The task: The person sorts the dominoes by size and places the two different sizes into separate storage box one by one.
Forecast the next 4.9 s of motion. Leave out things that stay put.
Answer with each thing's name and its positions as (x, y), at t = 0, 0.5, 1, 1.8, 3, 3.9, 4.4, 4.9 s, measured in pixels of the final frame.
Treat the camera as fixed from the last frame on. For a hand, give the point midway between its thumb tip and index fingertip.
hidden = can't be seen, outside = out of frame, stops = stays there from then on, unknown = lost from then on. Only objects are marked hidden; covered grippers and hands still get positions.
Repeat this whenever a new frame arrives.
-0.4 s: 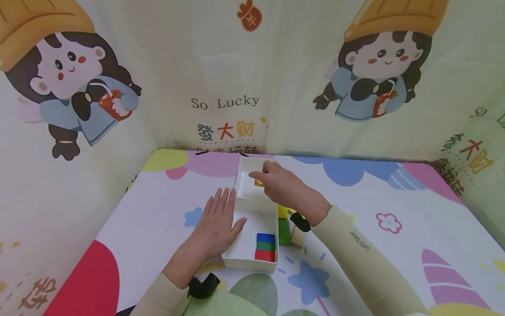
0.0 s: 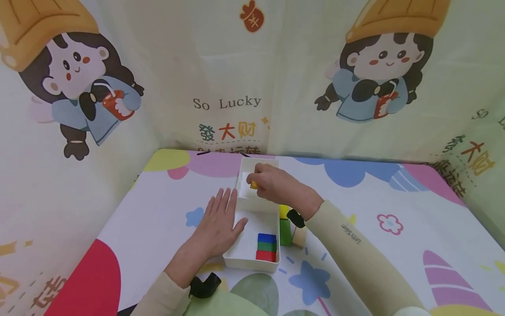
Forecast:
small orange domino: (255, 184) (258, 193) (257, 197) hidden hidden hidden hidden hidden
right hand: (251, 192) (254, 201) (258, 204) (271, 189) (287, 217) (295, 213) (301, 211) (300, 210)

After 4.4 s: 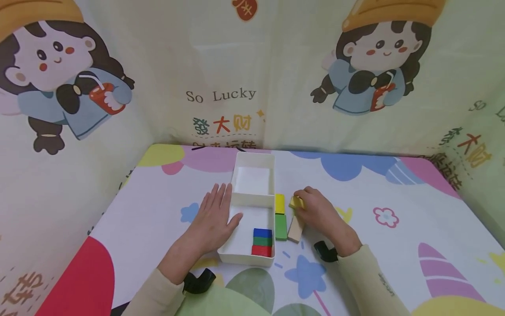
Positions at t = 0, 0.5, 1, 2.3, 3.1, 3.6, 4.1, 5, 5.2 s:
pale yellow domino: (297, 203) (297, 202) (297, 199) (259, 173) (252, 185) (253, 190) (261, 191) stops
right hand: (297, 205) (296, 205) (296, 201) (257, 176) (248, 191) (250, 195) (254, 187) (273, 192) (276, 197)

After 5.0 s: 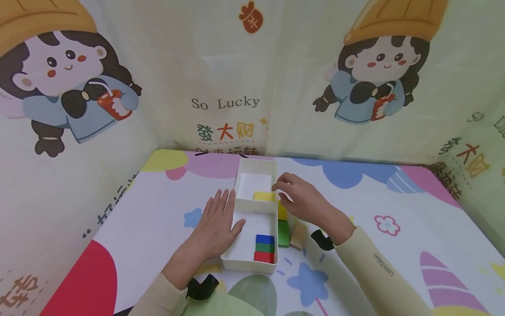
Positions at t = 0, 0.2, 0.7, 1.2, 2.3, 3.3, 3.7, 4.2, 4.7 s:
green domino: (283, 233) (283, 233) (283, 233) (284, 231) (300, 228) (306, 223) (307, 221) (314, 220) (314, 218)
bright yellow domino: (282, 212) (282, 212) (282, 212) (282, 212) (293, 207) stops
right hand: (276, 198) (280, 202) (284, 218) (277, 234) (293, 232) (301, 220) (302, 222) (313, 224) (313, 223)

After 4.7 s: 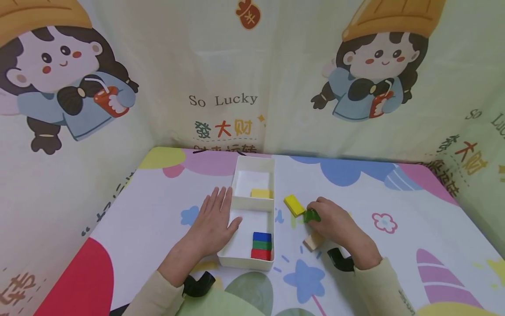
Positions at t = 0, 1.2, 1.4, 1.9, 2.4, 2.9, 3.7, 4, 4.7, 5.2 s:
green domino: (312, 215) (306, 192) (300, 186) (282, 175) (261, 172) (254, 178) (254, 185) (260, 185) stops
right hand: (310, 220) (304, 198) (299, 192) (279, 181) (258, 178) (249, 180) (249, 188) (252, 180) (273, 179) (292, 198)

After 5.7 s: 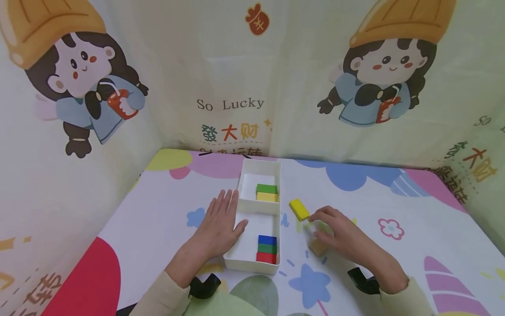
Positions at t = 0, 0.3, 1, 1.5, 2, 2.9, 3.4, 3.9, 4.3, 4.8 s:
natural wood domino: (320, 246) (319, 243) (317, 234) (315, 233) (314, 232) (314, 232) (313, 221) (301, 198) (286, 183) (267, 175)
right hand: (312, 232) (309, 249) (314, 241) (313, 238) (311, 239) (311, 238) (310, 228) (297, 203) (282, 188) (263, 180)

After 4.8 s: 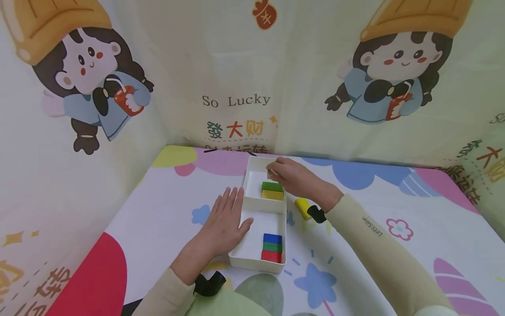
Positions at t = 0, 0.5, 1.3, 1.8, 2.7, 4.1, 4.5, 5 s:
right hand: (269, 178) (262, 175) (264, 177) (263, 182) (280, 172) (301, 209) stops

